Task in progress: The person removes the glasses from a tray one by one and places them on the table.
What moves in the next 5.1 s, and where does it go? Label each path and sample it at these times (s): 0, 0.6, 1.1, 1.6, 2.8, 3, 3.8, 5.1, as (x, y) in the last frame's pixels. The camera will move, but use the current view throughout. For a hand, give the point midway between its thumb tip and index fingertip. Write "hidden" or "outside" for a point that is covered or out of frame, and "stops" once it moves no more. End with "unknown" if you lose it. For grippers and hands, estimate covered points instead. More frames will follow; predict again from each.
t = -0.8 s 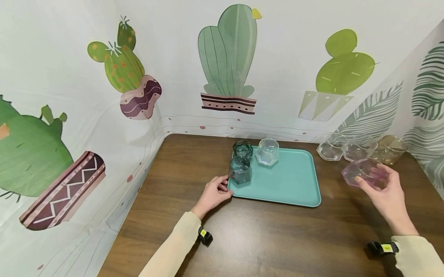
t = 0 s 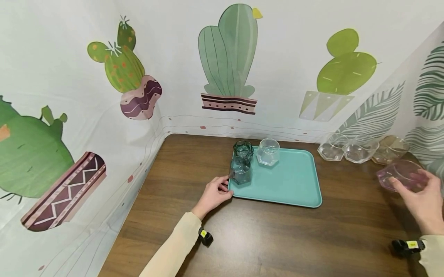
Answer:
right hand: (409, 175) (413, 173) (413, 172) (408, 172) (411, 180) (397, 179) (348, 169) (298, 155)

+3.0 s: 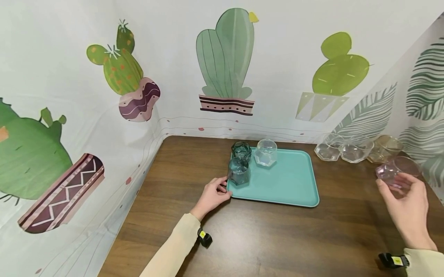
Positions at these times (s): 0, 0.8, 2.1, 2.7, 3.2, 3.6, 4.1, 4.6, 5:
clear iridescent hexagonal glass: (266, 153) (266, 153) (266, 153) (266, 153) (266, 153) (266, 152) (266, 153) (270, 157) (277, 163)
right hand: (392, 177) (344, 169) (295, 155) (283, 152) (274, 150) (270, 150) (268, 149) (272, 153) (280, 159)

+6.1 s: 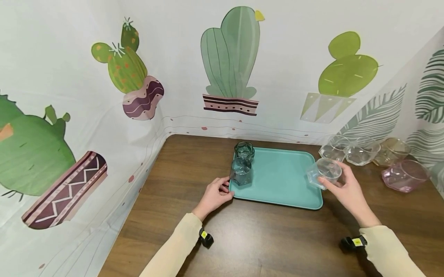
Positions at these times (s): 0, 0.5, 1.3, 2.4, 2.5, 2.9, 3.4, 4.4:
clear iridescent hexagonal glass: (323, 174) (354, 173) (371, 173) (374, 172) stops
right hand: (328, 171) (357, 171) (377, 170) (383, 171) (383, 172) (385, 172) (388, 173) (331, 165)

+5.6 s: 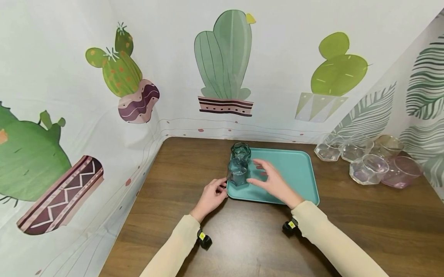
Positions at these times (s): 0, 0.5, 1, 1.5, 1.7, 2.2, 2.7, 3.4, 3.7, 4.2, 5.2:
blue-gray hexagonal glass: (238, 172) (239, 172) (239, 171) (244, 173) (250, 176) (271, 175) (299, 170) (333, 167) (336, 168) stops
right hand: (251, 170) (243, 171) (242, 170) (247, 171) (250, 172) (274, 173) (302, 168) (338, 165) (340, 167) (342, 167) (348, 168)

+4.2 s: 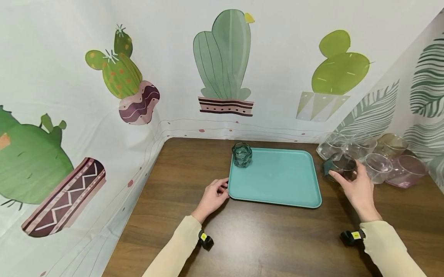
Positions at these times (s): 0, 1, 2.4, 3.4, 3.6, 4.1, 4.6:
right hand: (344, 166) (351, 167) (289, 156) (253, 152) (248, 151) (245, 151) (243, 153)

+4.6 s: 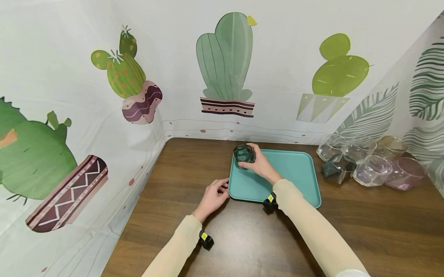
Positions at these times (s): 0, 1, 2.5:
dark green faceted glass: (244, 156) (274, 175) hidden
right hand: (244, 153) (275, 173) unknown

